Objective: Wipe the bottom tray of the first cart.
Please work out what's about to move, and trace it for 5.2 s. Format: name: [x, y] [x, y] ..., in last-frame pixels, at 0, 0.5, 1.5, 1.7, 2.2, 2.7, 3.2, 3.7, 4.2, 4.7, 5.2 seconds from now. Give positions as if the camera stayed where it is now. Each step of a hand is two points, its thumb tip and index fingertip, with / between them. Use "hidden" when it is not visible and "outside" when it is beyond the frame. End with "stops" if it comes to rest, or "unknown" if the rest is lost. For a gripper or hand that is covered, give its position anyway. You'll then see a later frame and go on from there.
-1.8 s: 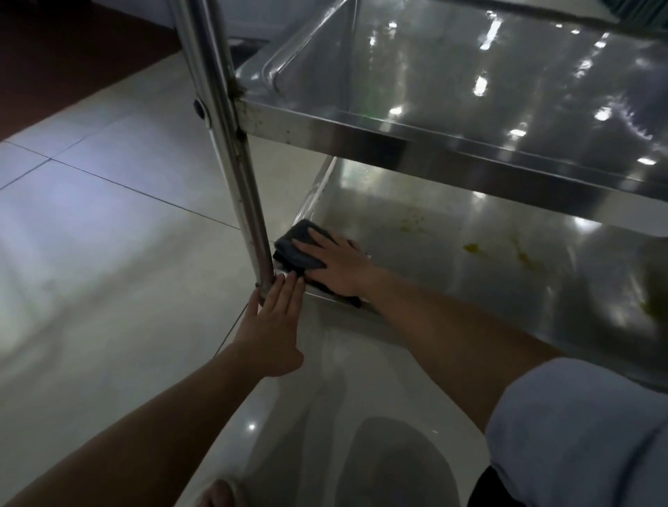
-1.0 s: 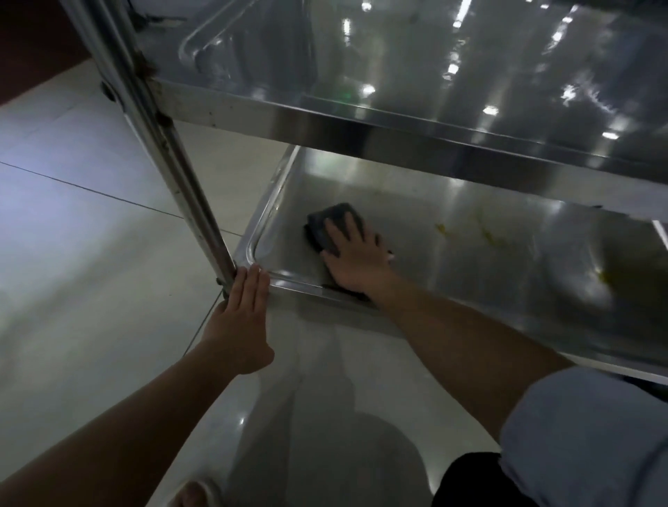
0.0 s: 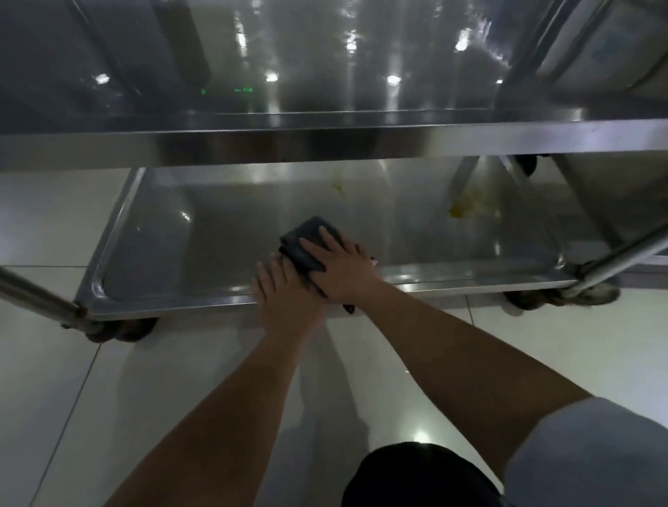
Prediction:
dark grey and purple cleaning cloth: [312, 248] [523, 232] [530, 222] [534, 221] [274, 207] [434, 198] [450, 198] [139, 209] [226, 192] [487, 198] [449, 238]
left hand: [311, 291]/[292, 284] [309, 284]/[286, 262] [303, 283]/[281, 261] [304, 285]/[284, 265] [308, 286]/[289, 266] [308, 288]/[290, 264] [200, 289]/[183, 260] [196, 297]/[171, 262] [205, 284]/[175, 255] [208, 283]/[174, 258] [207, 286]/[178, 266]
right hand: [310, 268]/[307, 235] [500, 238]/[526, 223] [505, 228]/[532, 213] [508, 226]/[536, 216] [268, 230]/[269, 200] [415, 206]/[435, 196] [421, 208]/[450, 194] [131, 228]/[135, 201] [231, 218]/[228, 185] [473, 207]/[475, 202] [423, 253]/[449, 231]

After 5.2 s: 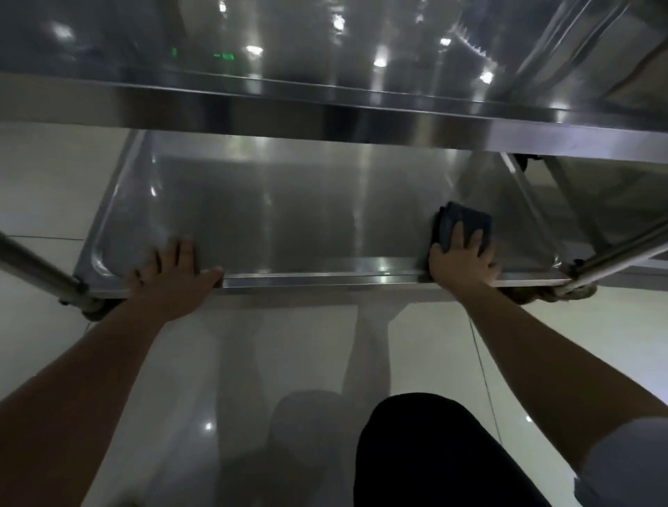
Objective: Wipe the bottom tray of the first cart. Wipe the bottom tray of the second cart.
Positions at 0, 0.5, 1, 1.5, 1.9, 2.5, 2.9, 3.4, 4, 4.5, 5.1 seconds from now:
dark grey and purple cleaning cloth: [461, 231] [183, 230] [134, 276] [99, 344] hidden hidden hidden hidden hidden hidden outside
left hand: [220, 266]/[185, 243] [73, 311]/[79, 326] [66, 296]/[77, 324] [54, 397]/[72, 301] unknown
right hand: [437, 244]/[461, 224] [147, 265]/[177, 221] [162, 317]/[137, 279] [111, 321]/[68, 297] unknown

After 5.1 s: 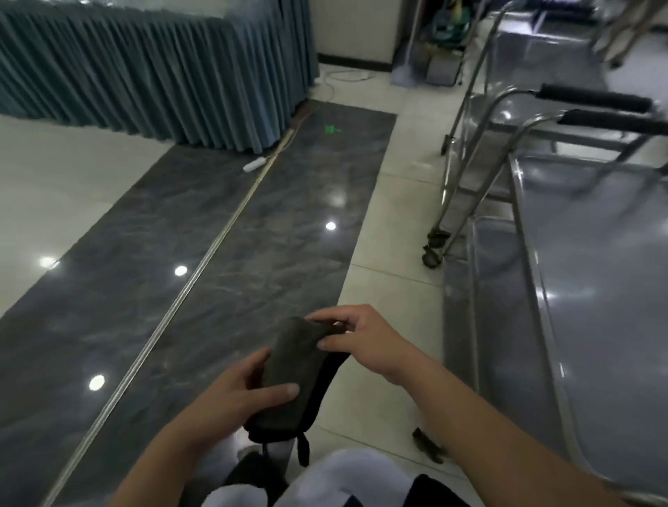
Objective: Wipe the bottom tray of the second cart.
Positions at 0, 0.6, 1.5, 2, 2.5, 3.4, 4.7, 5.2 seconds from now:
dark grey and purple cleaning cloth: [295, 376] [375, 203] [408, 279] [389, 340] [443, 415] [476, 421] [459, 366] [457, 364]
left hand: [294, 394]/[299, 357] [381, 189]/[402, 177] [420, 280]/[427, 294] [402, 337]/[406, 342] [437, 345]/[464, 343] [427, 338]/[458, 342] [424, 337]/[452, 341] [419, 281]/[441, 280]
right hand: [323, 342]/[307, 319] [388, 197]/[413, 192] [427, 278]/[418, 275] [386, 335]/[390, 343] [433, 403]/[448, 420] [478, 405]/[492, 425] [452, 356]/[469, 362] [451, 356]/[466, 363]

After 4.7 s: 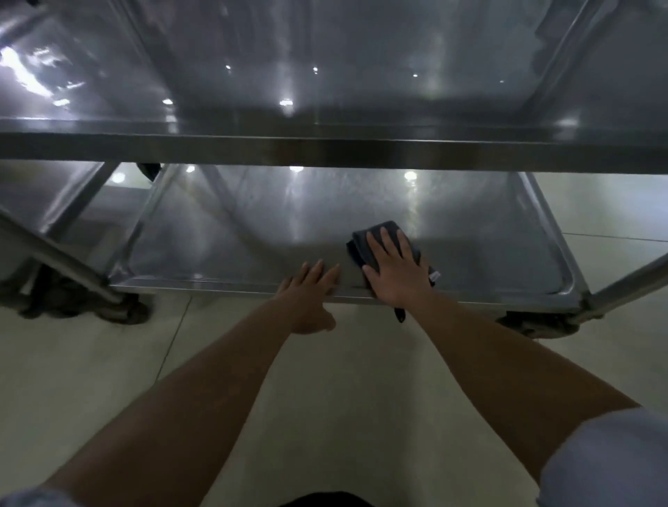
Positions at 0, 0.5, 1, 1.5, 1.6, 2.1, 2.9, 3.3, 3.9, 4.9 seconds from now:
dark grey and purple cleaning cloth: [384, 252] [383, 254] [286, 237] [270, 235] [326, 220] [423, 234] [240, 221] [239, 201] [173, 223] [379, 262]
left hand: [330, 323]/[335, 261] [168, 339]/[171, 276] [169, 342]/[158, 278] [201, 324]/[192, 262] [200, 326]/[193, 263] [216, 327]/[197, 265] [125, 274]/[107, 278] [90, 249]/[85, 249] [89, 249]/[83, 246] [254, 314]/[232, 264]
right hand: [366, 263]/[372, 233] [368, 265]/[376, 239] [266, 249]/[283, 220] [265, 253]/[262, 227] [319, 235]/[322, 209] [396, 236]/[420, 218] [229, 234]/[239, 209] [225, 214]/[236, 191] [177, 242]/[165, 226] [389, 319]/[376, 264]

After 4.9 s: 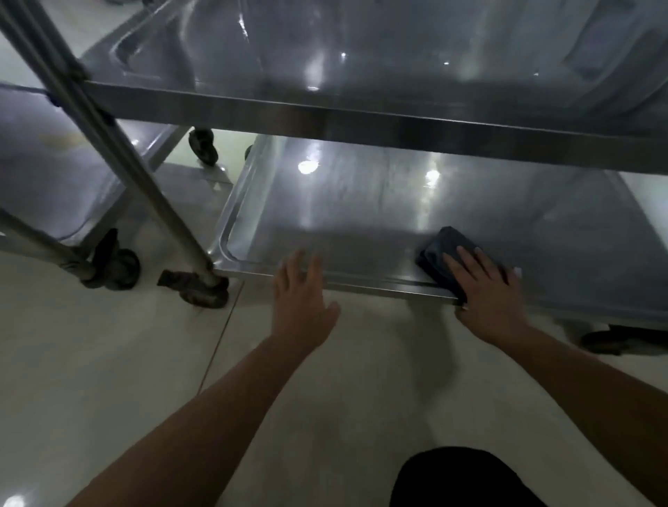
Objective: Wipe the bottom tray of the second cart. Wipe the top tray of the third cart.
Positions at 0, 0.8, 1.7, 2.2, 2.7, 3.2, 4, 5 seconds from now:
dark grey and purple cleaning cloth: [453, 261] outside [394, 270] [286, 250] [236, 242] hidden hidden hidden
left hand: [336, 302]/[316, 250] [405, 329]/[434, 274] [312, 286]/[324, 273] [249, 285]/[250, 243] [206, 277]/[212, 246] unknown
right hand: [458, 318]/[449, 263] outside [401, 298]/[379, 255] [288, 285]/[263, 241] [235, 245]/[231, 234] unknown

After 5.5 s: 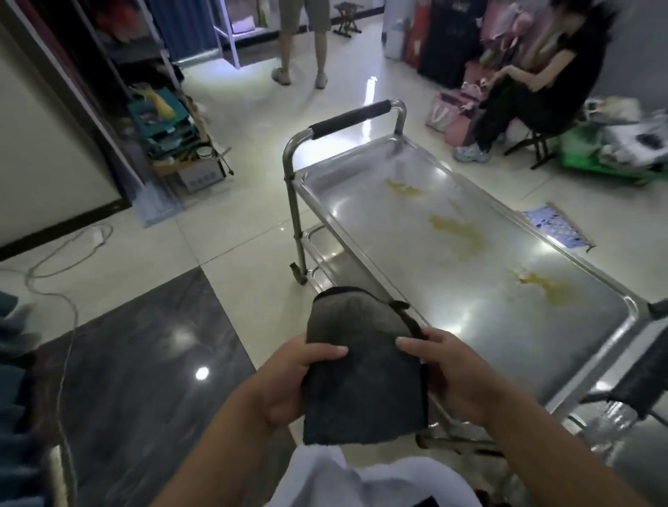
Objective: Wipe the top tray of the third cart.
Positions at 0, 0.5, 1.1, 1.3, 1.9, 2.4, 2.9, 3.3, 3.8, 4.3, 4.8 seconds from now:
dark grey and purple cleaning cloth: [363, 368] [384, 274] [427, 241] [429, 262] [442, 273] [531, 364] [529, 377] [543, 368] [606, 289] [562, 295] [494, 341]
left hand: [350, 353]/[357, 338] [350, 254]/[367, 241] [417, 225]/[420, 212] [414, 245]/[429, 233] [460, 265]/[460, 276] [435, 267]/[444, 267] [435, 278]/[430, 251] [434, 277]/[430, 252] [429, 281]/[424, 257] stops
right hand: [394, 341]/[379, 336] [438, 276]/[440, 273] [454, 240]/[442, 239] [452, 266]/[448, 260] [424, 274]/[466, 247] [508, 361]/[556, 368] [505, 361]/[540, 366] [520, 353]/[556, 356] [580, 276]/[613, 278] [539, 285]/[570, 281] [472, 327]/[508, 331]

